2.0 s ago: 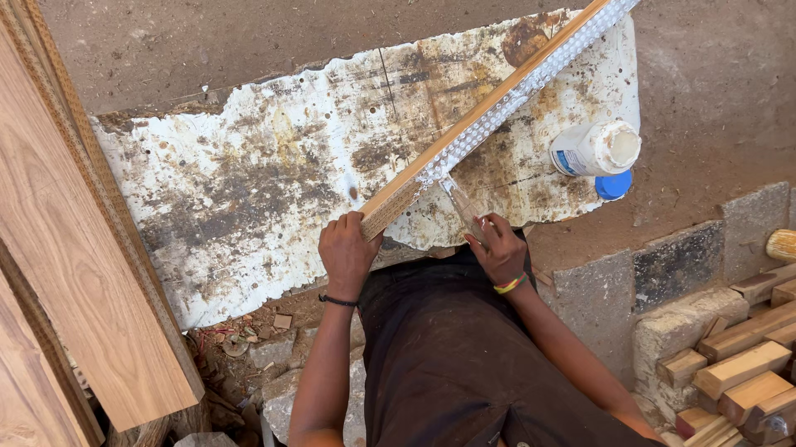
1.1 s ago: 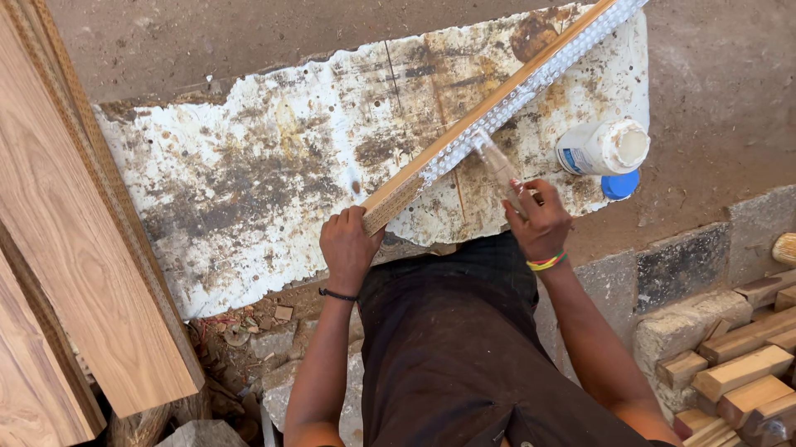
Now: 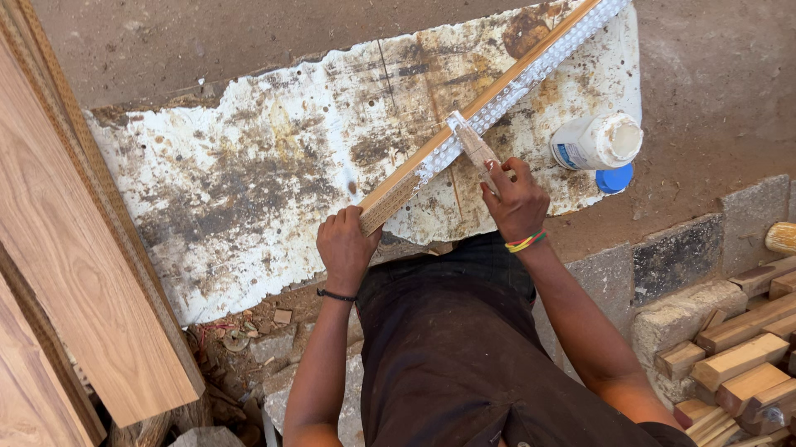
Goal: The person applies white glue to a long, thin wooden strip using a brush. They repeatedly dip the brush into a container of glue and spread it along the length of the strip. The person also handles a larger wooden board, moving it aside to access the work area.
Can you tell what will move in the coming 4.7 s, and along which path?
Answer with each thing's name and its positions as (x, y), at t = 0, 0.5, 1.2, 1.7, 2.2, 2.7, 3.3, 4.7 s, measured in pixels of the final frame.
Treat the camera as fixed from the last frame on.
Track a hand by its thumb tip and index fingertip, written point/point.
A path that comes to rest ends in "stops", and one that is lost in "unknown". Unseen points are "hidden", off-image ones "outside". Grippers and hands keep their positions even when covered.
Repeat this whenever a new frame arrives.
long wooden board with glued edge: (495, 106) (503, 105) (506, 100) (498, 106) (506, 107) (512, 104) (506, 77) (556, 83)
flat wooden glue spreader stick: (479, 150) (490, 178) (547, 123) (468, 169) (549, 115) (508, 176) (537, 102) (509, 269)
left hand: (381, 229)/(359, 215) (380, 228)/(359, 217) (378, 225)/(356, 215) (377, 228)/(355, 216) (377, 227)/(354, 218) (375, 226)/(353, 217) (376, 223)/(346, 208) (403, 201)/(382, 180)
right hand: (485, 188)/(491, 166) (490, 206)/(502, 184) (544, 157)/(558, 133) (478, 197)/(484, 177) (544, 144)/(561, 127) (505, 206)/(518, 188) (535, 125)/(532, 111) (520, 289)/(510, 272)

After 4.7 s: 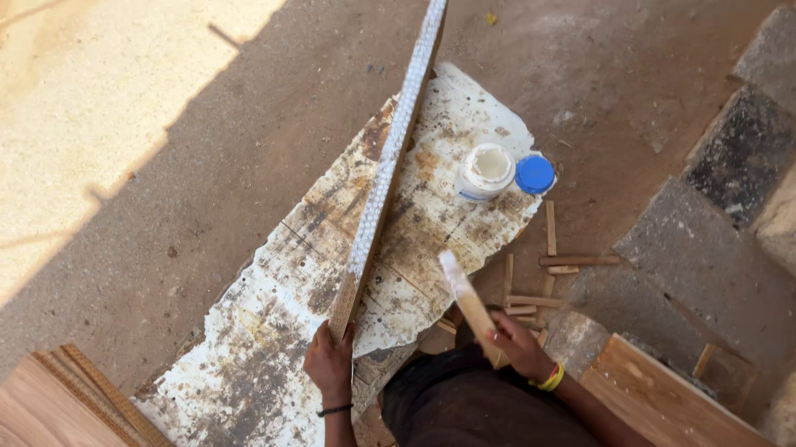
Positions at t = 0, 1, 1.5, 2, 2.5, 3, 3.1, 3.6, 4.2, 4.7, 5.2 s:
long wooden board with glued edge: (392, 155) (416, 147) (402, 150) (403, 153) (400, 155) (398, 163) (399, 162) (396, 173) (406, 169) (402, 177) (398, 180)
flat wooden glue spreader stick: (474, 310) (488, 211) (495, 165) (513, 155) (518, 184) (488, 191) (494, 178) (452, 205) (414, 253) (416, 261) (406, 286)
left hand: (351, 321)/(325, 318) (364, 315)/(342, 309) (353, 314)/(331, 309) (361, 295)/(339, 294) (364, 291)/(340, 289) (364, 292)/(340, 290) (364, 294)/(339, 293) (376, 300)/(346, 282) (378, 301)/(355, 287) (379, 296)/(356, 284) (379, 293)/(356, 282)
right hand: (491, 323)/(482, 310) (499, 167)/(500, 165) (507, 155)/(509, 157) (526, 170)/(532, 159) (531, 196)/(531, 192) (504, 207)/(500, 208) (507, 200)/(505, 198) (469, 234)/(468, 221) (438, 274)/(430, 256) (439, 291)/(427, 272) (440, 321)/(421, 299)

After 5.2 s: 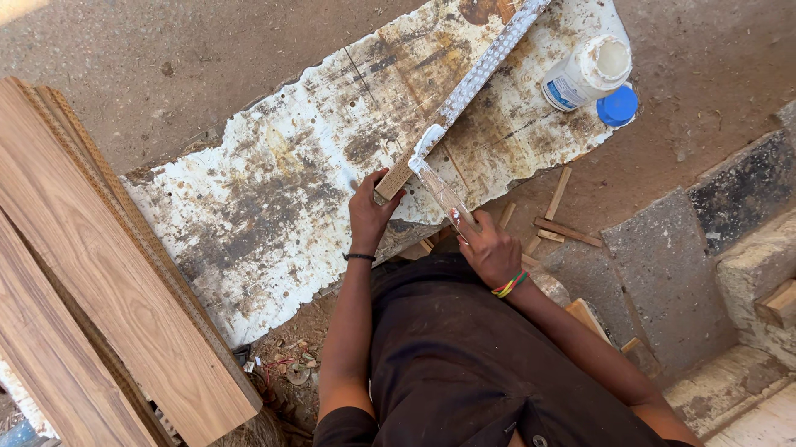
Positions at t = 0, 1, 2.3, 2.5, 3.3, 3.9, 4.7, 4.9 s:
long wooden board with glued edge: (478, 78) (477, 74) (480, 60) (486, 48) (484, 51) (496, 8) (476, 54) (479, 59)
flat wooden glue spreader stick: (442, 194) (443, 198) (449, 159) (454, 155) (419, 155) (410, 137) (497, 152) (472, 160)
right hand: (461, 239)/(455, 212) (472, 232)/(470, 205) (490, 168)/(482, 146) (507, 176)/(485, 150) (455, 155)/(450, 153) (418, 124)/(415, 116) (522, 182)/(526, 167) (500, 189)/(501, 175)

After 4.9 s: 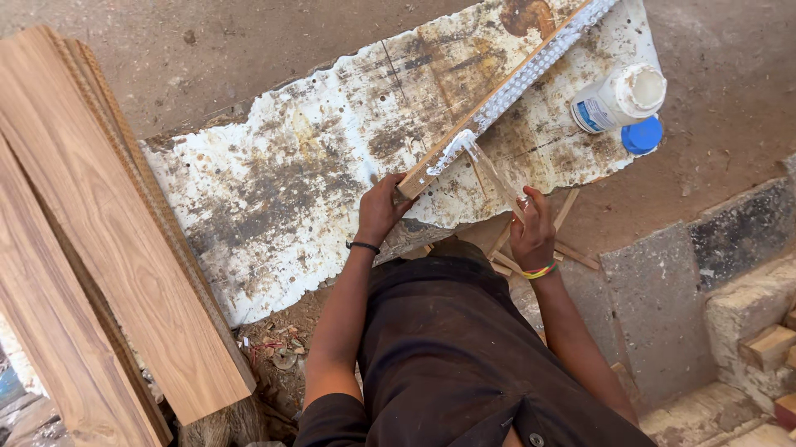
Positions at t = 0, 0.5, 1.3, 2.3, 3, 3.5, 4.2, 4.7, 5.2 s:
long wooden board with glued edge: (520, 81) (531, 81) (532, 77) (518, 90) (545, 88) (551, 79) (541, 81) stops
flat wooden glue spreader stick: (495, 179) (474, 189) (485, 201) (498, 220) (517, 189) (516, 180) (507, 172) (448, 242) (519, 164)
left hand: (413, 201)/(402, 178) (421, 199)/(408, 178) (423, 198)/(407, 178) (422, 197)/(409, 179) (418, 208)/(402, 195) (420, 203)/(402, 189) (430, 208)/(415, 190) stops
right hand: (516, 212)/(522, 198) (485, 222)/(494, 196) (486, 234)/(505, 218) (497, 249)/(513, 250) (516, 228)/(525, 205) (537, 200)/(515, 190) (528, 202)/(525, 180) (492, 257)/(479, 241) (530, 191)/(524, 172)

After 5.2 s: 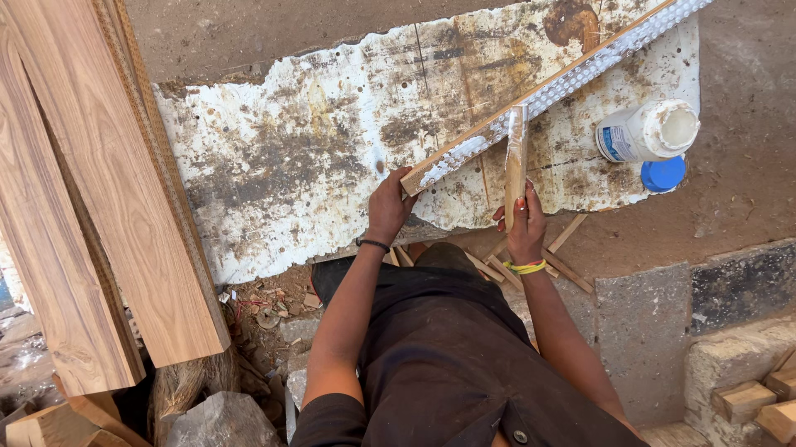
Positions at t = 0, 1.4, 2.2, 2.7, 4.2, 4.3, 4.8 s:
long wooden board with glued edge: (558, 84) (558, 83) (558, 82) (557, 81) (559, 79) (558, 80) (574, 74)
flat wooden glue spreader stick: (516, 168) (557, 143) (521, 151) (485, 174) (503, 158) (502, 150) (538, 117)
right hand: (519, 198)/(520, 177) (558, 183)/(569, 158) (529, 186)/(538, 170) (499, 213)/(507, 192) (514, 196)/(523, 175) (513, 190)/(522, 169) (539, 157)/(554, 134)

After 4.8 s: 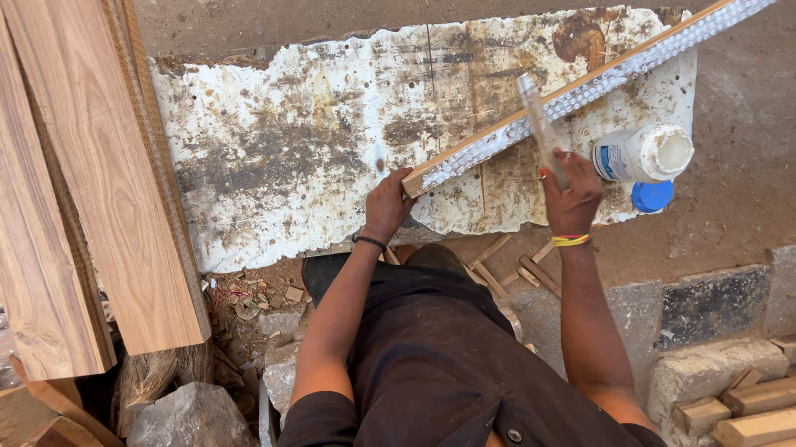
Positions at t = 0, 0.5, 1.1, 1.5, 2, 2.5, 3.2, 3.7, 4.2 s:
long wooden board with glued edge: (580, 92) (566, 99) (575, 95) (580, 92) (573, 94) (576, 86) (568, 90) (569, 95) (557, 100)
flat wooden glue spreader stick: (544, 130) (518, 161) (514, 165) (494, 194) (504, 183) (501, 174) (454, 176) (475, 199) (520, 205)
left hand: (417, 194)/(407, 171) (418, 192)/(407, 172) (417, 193)/(407, 170) (420, 193)/(409, 172) (438, 184)/(428, 162) stops
right hand: (541, 170)/(558, 149) (522, 200)/(538, 182) (513, 205)/(529, 190) (499, 226)/(510, 211) (516, 217)/(506, 201) (495, 214)/(501, 190) (458, 209)/(467, 188) (473, 232)/(485, 214) (516, 246)/(528, 227)

